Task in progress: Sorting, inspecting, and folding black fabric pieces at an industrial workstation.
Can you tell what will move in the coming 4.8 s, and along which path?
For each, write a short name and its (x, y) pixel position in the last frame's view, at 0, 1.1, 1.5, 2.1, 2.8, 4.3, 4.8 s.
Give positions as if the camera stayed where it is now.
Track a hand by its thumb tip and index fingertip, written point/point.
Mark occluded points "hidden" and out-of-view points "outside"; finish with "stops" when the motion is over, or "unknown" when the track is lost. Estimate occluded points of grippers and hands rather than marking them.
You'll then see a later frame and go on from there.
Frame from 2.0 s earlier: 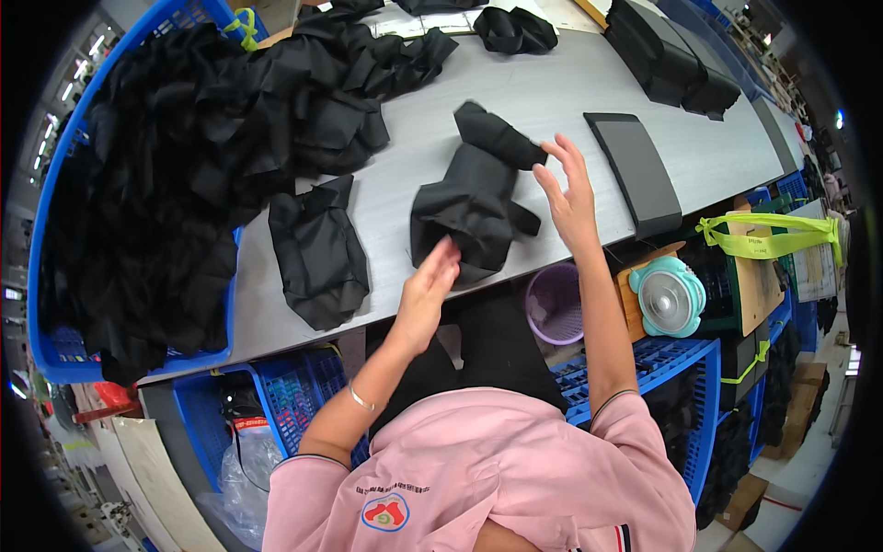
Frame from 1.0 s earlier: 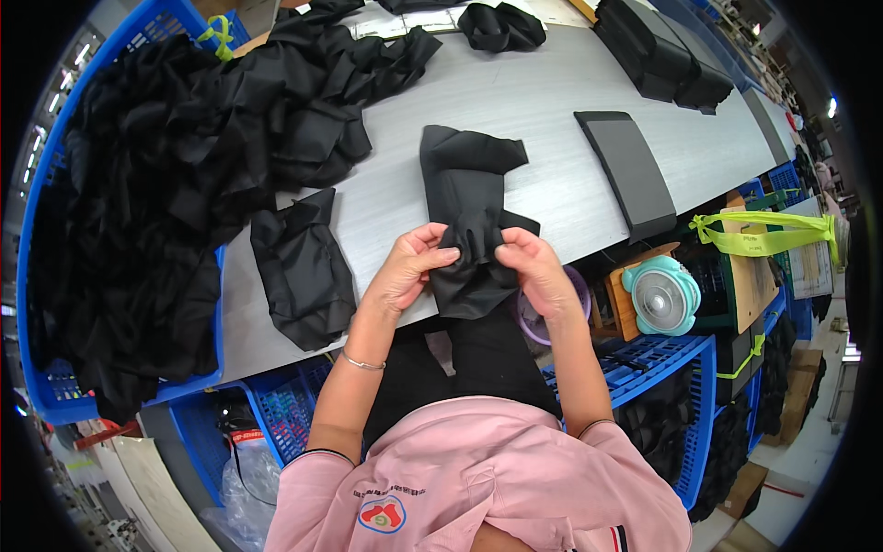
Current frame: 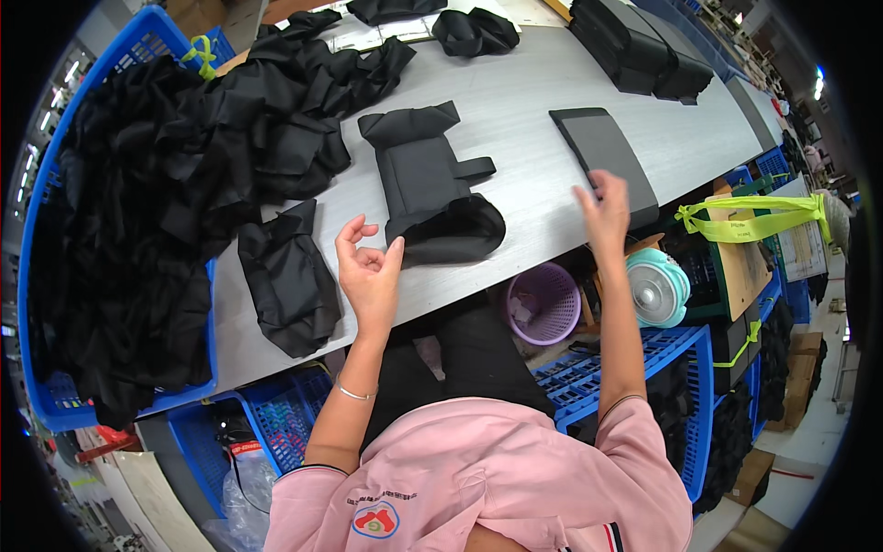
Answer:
black fabric sleeve with loop: (428, 184) (428, 184) (428, 184) (428, 184) (457, 210) (488, 235) (475, 221)
flat dark gray insert panel: (604, 161) (548, 273) (517, 333) (485, 332) hidden hidden hidden
left hand: (394, 246)/(365, 221) (518, 300)/(543, 300) (521, 325)/(544, 303) (426, 282)/(418, 263) (476, 301)/(498, 287) (468, 331)/(479, 287) (421, 316)/(424, 291)
right hand: (573, 194)/(591, 174) (556, 332)/(556, 305) (543, 374)/(543, 358) (515, 350)/(511, 324) (478, 280)/(478, 274) (513, 261)/(492, 252) (484, 274)/(479, 254)

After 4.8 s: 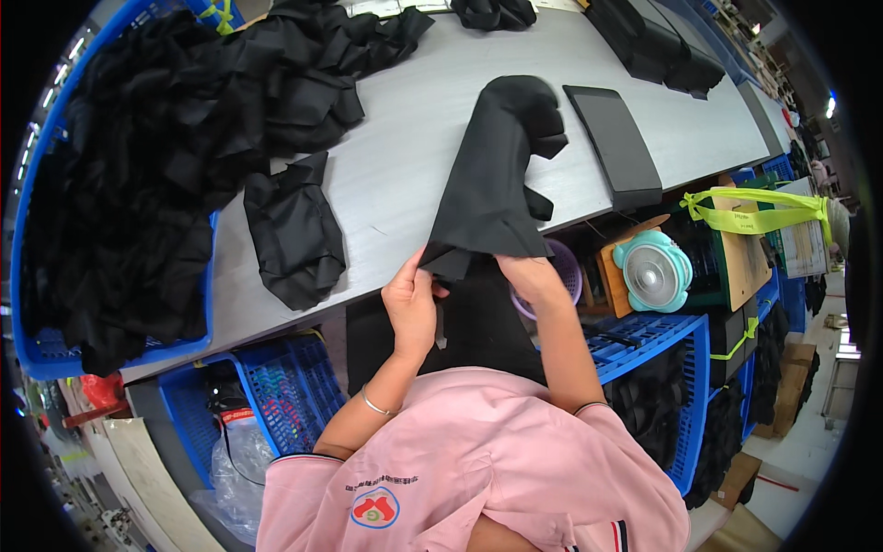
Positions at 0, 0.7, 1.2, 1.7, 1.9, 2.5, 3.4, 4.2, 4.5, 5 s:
black fabric sleeve with loop: (493, 179) (485, 189) (476, 198) (460, 242) (484, 277) (477, 293) (447, 239) (448, 242) (455, 244) (606, 311)
left hand: (431, 271)/(436, 246) (466, 282)/(468, 282) (431, 280)/(426, 280) (431, 248)/(437, 235) (439, 273)/(452, 262) (459, 282)/(458, 268) (425, 236)/(413, 220) (468, 237)/(473, 194) (467, 247)/(462, 185) (483, 269)/(494, 237)
right hand: (498, 233)/(493, 213) (461, 267)/(458, 251) (450, 270)/(449, 257) (512, 298)/(513, 284) (531, 267)/(526, 256) (501, 267)/(510, 263) (498, 289)/(490, 277) (508, 292)/(511, 285) (500, 298)/(517, 271) (606, 360)/(614, 347)

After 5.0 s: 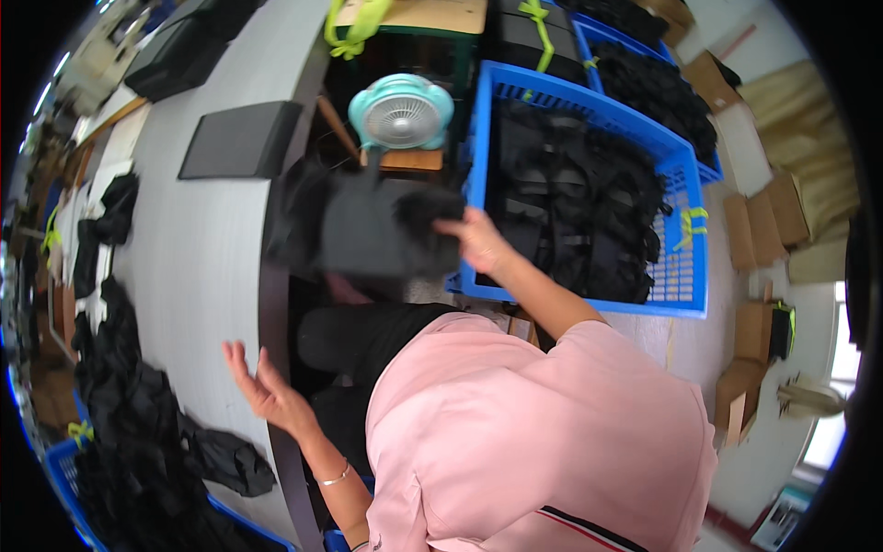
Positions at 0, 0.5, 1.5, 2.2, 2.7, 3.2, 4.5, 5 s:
black fabric sleeve with loop: (366, 225) (680, 156) hidden hidden hidden hidden hidden hidden
black fabric sleeve with loop: (230, 460) (230, 460) (230, 460) (211, 400) (214, 393) (202, 346) (226, 425) (261, 375)
left hand: (257, 365)/(235, 346) (235, 414)/(228, 402) (269, 493)/(252, 505) (230, 408)/(209, 413) (248, 384)/(232, 381) (278, 379)/(272, 377) (170, 412)/(171, 407) (233, 384)/(234, 386)
right hand: (439, 229)/(432, 211) (670, 205)/(681, 199) (258, 449)/(246, 453) (251, 385)/(255, 391) (265, 389)/(255, 391) (241, 387)/(234, 380) (268, 436)/(275, 424) (247, 363)/(217, 341)

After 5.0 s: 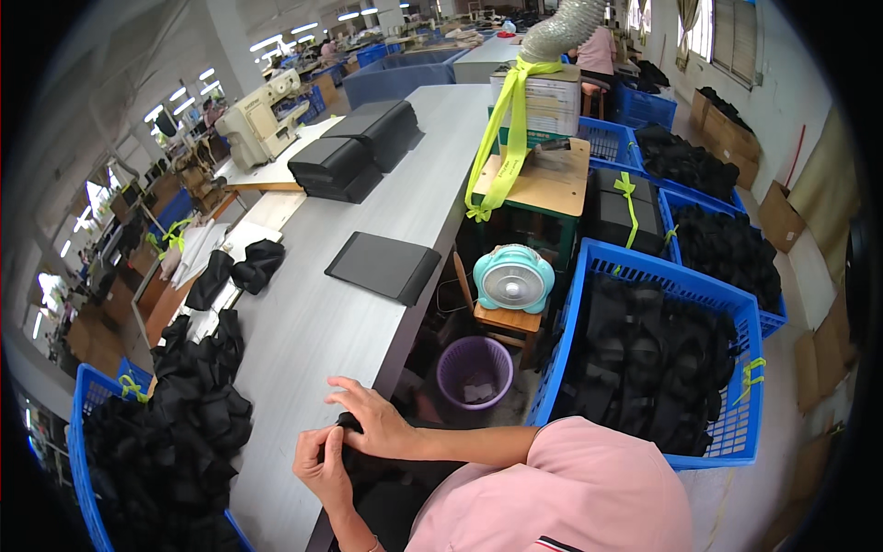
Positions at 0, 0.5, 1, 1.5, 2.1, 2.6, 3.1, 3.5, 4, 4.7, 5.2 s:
black fabric sleeve with loop: (353, 439) (381, 528) (384, 489) (356, 451) (335, 487) (332, 459) (327, 467) (304, 423) (290, 409) (304, 406) (293, 386)
left hand: (336, 431)/(335, 433) (274, 471)/(293, 473) (348, 473)/(351, 467) (351, 458)/(321, 433) (282, 443)/(289, 432) (343, 446)/(322, 429) (362, 468)/(343, 451) (326, 461)/(322, 447) (276, 452)/(270, 441) (321, 440)/(315, 437) (310, 417)/(307, 415)
right hand: (349, 424)/(335, 398) (394, 514)/(399, 512) (319, 445)/(347, 455) (359, 507)/(360, 506) (328, 442)/(329, 435) (318, 378)/(314, 386) (332, 418)/(322, 410) (312, 368)/(309, 363) (337, 450)/(329, 431) (353, 424)/(355, 413) (353, 368)/(350, 359)

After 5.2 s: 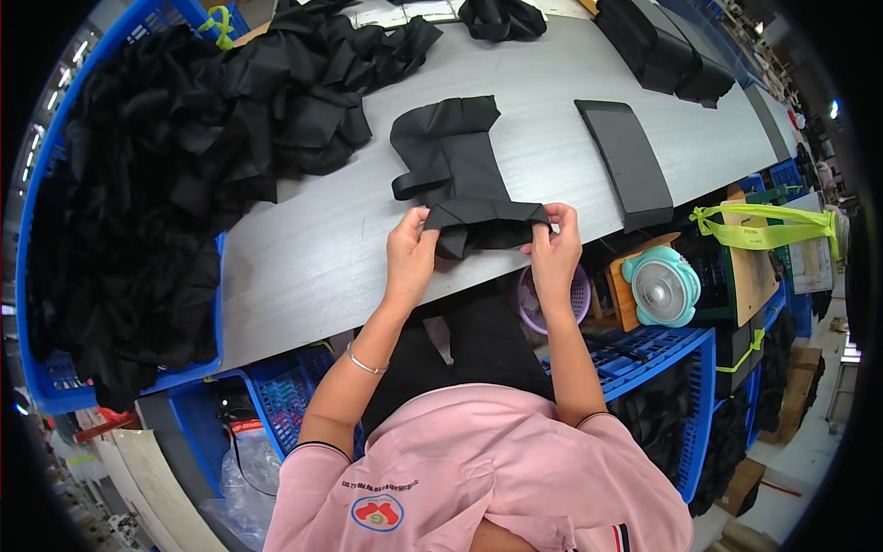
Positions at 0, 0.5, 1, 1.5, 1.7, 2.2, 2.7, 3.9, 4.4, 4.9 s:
black fabric sleeve with loop: (462, 177) (476, 178) (452, 150) (458, 155) (458, 155) (458, 155) (458, 155) (481, 200) (538, 203) (541, 217)
flat dark gray insert panel: (625, 161) (625, 161) (625, 161) (584, 208) (553, 259) (501, 303) (492, 302) hidden hidden hidden
left hand: (443, 224)/(440, 218) (424, 233)/(422, 185) (434, 187)/(433, 166) (526, 276)/(538, 261) (526, 289)/(554, 290) (515, 301)/(526, 275) (507, 293)/(519, 287) (498, 297)/(531, 284) (503, 318)/(507, 263) (493, 298)/(523, 260)
right hand: (538, 227)/(545, 215) (532, 240)/(538, 210) (614, 185)/(630, 175) (585, 262)/(593, 258) (545, 336)/(548, 323) (551, 351)/(555, 354) (539, 349)/(554, 321) (493, 267)/(491, 250) (553, 220)/(531, 207) (555, 232)/(533, 218)

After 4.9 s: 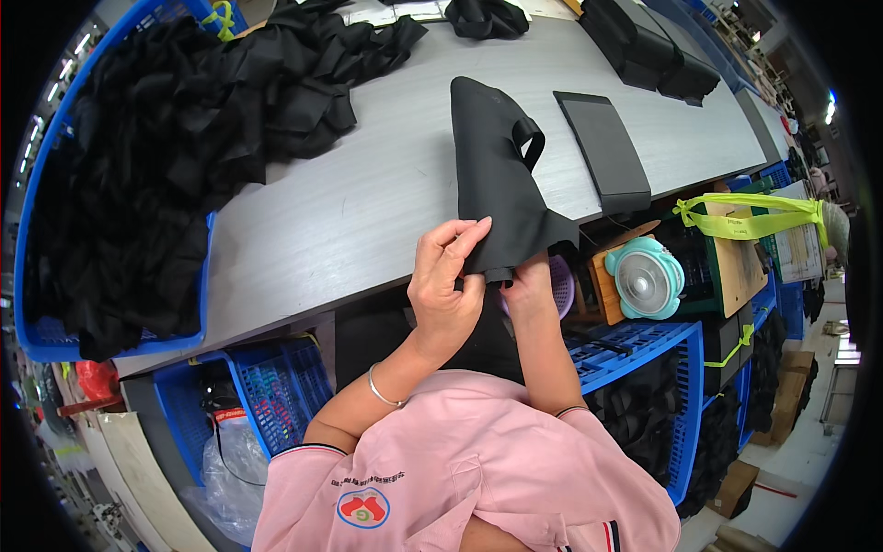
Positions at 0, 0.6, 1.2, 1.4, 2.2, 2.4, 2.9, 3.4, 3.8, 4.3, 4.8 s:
black fabric sleeve with loop: (499, 179) (486, 179) (471, 187) (466, 196) (451, 191) (454, 187) (440, 187) (433, 227) (443, 242) (628, 339) (677, 472)
left hand: (461, 266)/(486, 223) (465, 277)/(478, 228) (435, 278)/(445, 266) (448, 283)/(455, 287) (420, 258)/(406, 250) (432, 275)/(428, 269) (452, 261)/(465, 251) (462, 203)/(463, 167) (424, 174)/(405, 144) (400, 180)/(390, 151) (399, 182)/(389, 154)
right hand: (523, 207)/(503, 195) (510, 205)/(492, 197) (461, 255)/(458, 239) (449, 260)/(448, 243) (435, 259)/(437, 255) (429, 254)/(433, 249) (432, 275)/(423, 257) (432, 299)/(431, 285) (483, 300)/(502, 280) (599, 377)/(604, 368) (658, 507)/(657, 502)

